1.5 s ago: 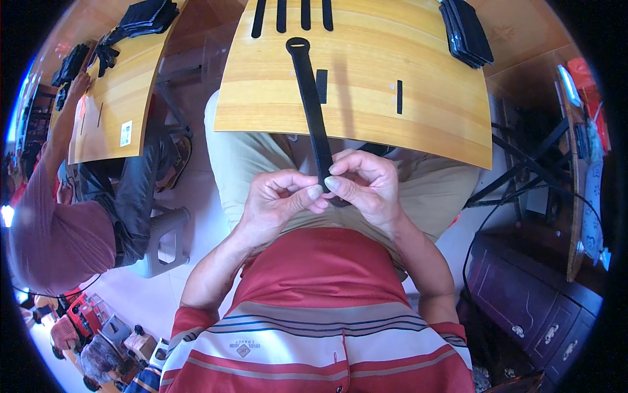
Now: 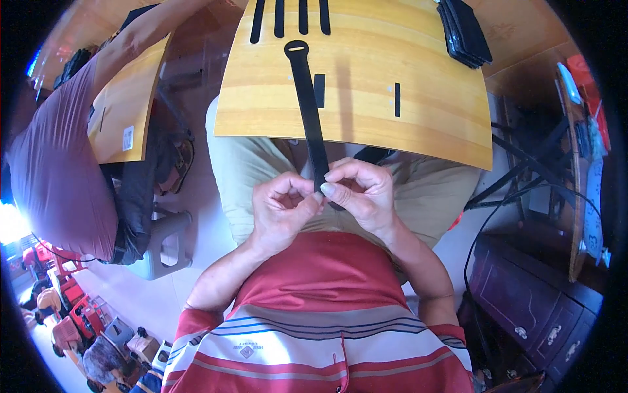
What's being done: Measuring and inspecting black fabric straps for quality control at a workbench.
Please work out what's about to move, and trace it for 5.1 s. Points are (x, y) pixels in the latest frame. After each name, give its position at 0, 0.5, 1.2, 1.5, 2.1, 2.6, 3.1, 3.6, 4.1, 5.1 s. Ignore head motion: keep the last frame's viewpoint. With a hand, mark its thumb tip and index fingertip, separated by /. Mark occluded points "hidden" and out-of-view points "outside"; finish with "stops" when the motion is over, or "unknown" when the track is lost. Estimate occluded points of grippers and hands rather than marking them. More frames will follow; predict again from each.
stack of black hook-and-loop straps: (309, 114) (291, 115) (262, 114) (258, 118) (331, 116) (318, 113) (308, 112) (341, 121) (329, 117) (341, 176)
left hand: (317, 197)/(315, 194) (315, 190)/(317, 183) (314, 193)/(315, 189) (313, 192)/(311, 190) (309, 212)/(311, 194) (309, 204)/(315, 194) (309, 199)/(315, 195) (308, 211)/(314, 208) (306, 195)/(324, 185) (306, 248)/(320, 239)
right hand: (326, 191)/(327, 182) (330, 192)/(329, 170) (331, 193)/(328, 174) (332, 194)/(330, 180) (323, 215)/(333, 208) (318, 211)/(325, 197) (324, 205)/(327, 198) (340, 194)/(343, 187) (321, 200)/(319, 187) (402, 40)/(402, 49)

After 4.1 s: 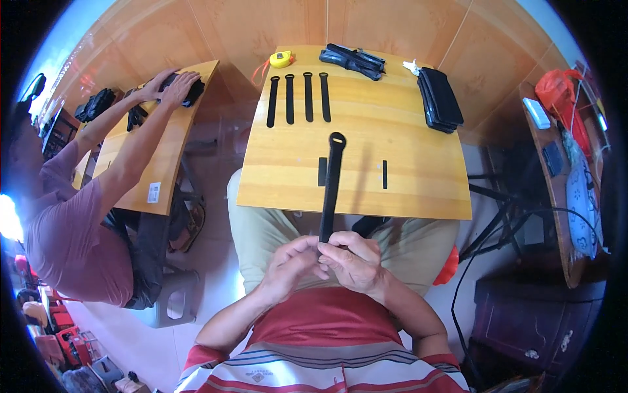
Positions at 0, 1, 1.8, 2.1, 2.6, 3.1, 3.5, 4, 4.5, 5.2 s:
stack of black hook-and-loop straps: (331, 194) (341, 238) (297, 231) (299, 224) (302, 214) (291, 210) (282, 198) (277, 171) (286, 186) (297, 191)
black hook-and-loop strap: hidden (363, 186) (360, 114) (357, 123) (350, 116) (343, 106) stops
left hand: (314, 255)/(328, 247) (315, 293)/(326, 287) (295, 290)/(301, 285) (297, 283)/(302, 278) (303, 274)/(308, 266) (301, 266)/(307, 257) (298, 248)/(303, 243) (313, 219)/(316, 211) (320, 238)/(323, 228) (324, 248)/(326, 240)
right hand: (326, 257)/(324, 246) (380, 135)/(381, 140) (377, 121)/(381, 119) (359, 144)/(364, 140) (355, 129)/(356, 122) (346, 116)/(347, 110) (346, 116)/(347, 109) (321, 226)/(319, 205) (332, 242)/(326, 227) (339, 252)/(334, 247)

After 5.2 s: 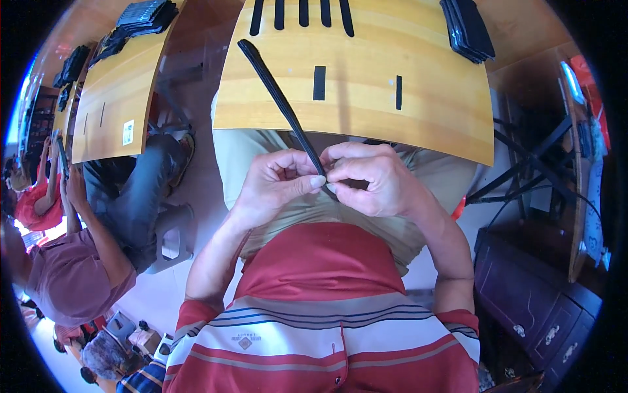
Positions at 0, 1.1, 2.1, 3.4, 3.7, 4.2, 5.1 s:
stack of black hook-and-loop straps: (285, 108) (270, 116) (261, 127) (314, 106) (289, 112) (289, 113) (321, 95)
left hand: (319, 180)/(321, 170) (314, 188)/(318, 164) (315, 190)/(317, 164) (311, 197)/(316, 184) (312, 194)/(315, 181) (316, 196)/(317, 183) (314, 181)/(315, 176)
right hand: (338, 186)/(331, 180) (331, 186)/(326, 177) (331, 187)/(327, 178) (330, 200)/(330, 194) (324, 197)/(324, 182) (325, 188)/(326, 182) (320, 184)/(323, 168)

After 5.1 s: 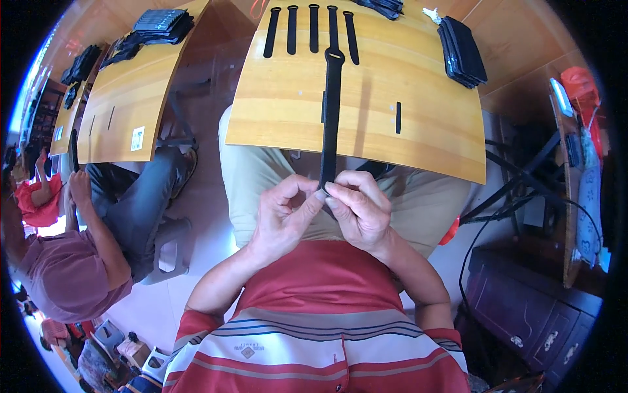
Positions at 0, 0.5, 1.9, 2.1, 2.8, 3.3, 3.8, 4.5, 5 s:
stack of black hook-and-loop straps: (332, 118) (321, 121) (292, 188) (280, 175) (283, 154) (294, 148) (300, 146) (336, 106) (310, 130)
black hook-and-loop strap: hidden hidden (478, 48) (457, 42) (387, 49) (377, 41) (374, 39) stops
left hand: (322, 197)/(323, 192) (319, 199)/(321, 194) (271, 257)/(270, 255) (271, 246)/(268, 243) (277, 229)/(277, 225) (287, 219)/(286, 215) (292, 216)/(291, 213) (321, 196)/(321, 188) (311, 217)/(311, 200)
right hand: (328, 199)/(332, 184) (329, 199)/(332, 191) (527, 63)/(516, 62) (498, 58)/(490, 55) (389, 74)/(393, 73) (380, 74)/(382, 74) (374, 73)/(379, 71) (333, 161)/(340, 152) (326, 173)/(326, 158)

